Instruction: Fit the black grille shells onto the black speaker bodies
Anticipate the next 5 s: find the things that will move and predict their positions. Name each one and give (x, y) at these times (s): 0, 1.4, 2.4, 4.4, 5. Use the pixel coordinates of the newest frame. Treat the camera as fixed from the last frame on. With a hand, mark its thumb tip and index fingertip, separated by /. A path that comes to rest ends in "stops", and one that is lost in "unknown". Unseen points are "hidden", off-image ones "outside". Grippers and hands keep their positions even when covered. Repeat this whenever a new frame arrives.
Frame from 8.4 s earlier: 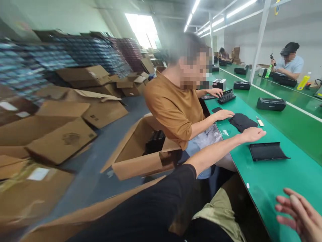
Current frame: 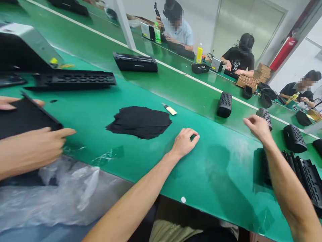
black grille shell: hidden (200, 151) (201, 151) (206, 150) (206, 161)
flat black strip: hidden hidden (201, 128) (188, 126) (188, 126)
left hand: (197, 136)/(197, 138) (159, 135)/(160, 135) (185, 138)/(189, 128) (197, 149)/(191, 146) (191, 162)/(185, 156)

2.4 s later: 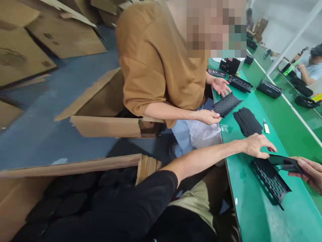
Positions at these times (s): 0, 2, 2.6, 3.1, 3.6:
black grille shell: (271, 181) (273, 184) (281, 199) (258, 212) (257, 215)
flat black strip: (286, 163) (274, 150) stops
left hand: (267, 157)/(275, 153) (264, 172)/(260, 165) (269, 183)/(261, 171) (250, 188)/(246, 184) (248, 186)/(244, 186)
right hand: (297, 160)/(286, 159) (287, 178)/(287, 181) (291, 195)/(286, 197) (276, 221)/(272, 213) (276, 225)/(275, 223)

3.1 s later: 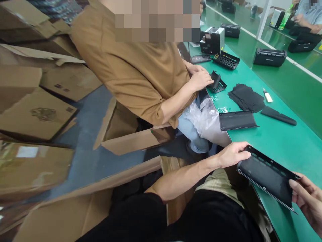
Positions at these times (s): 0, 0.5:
right hand: (289, 180)/(286, 174) (289, 183)/(290, 182)

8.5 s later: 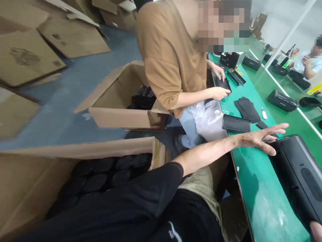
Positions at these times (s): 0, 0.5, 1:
left hand: (274, 159)/(289, 131) (277, 158)/(282, 138) (288, 201)/(308, 144)

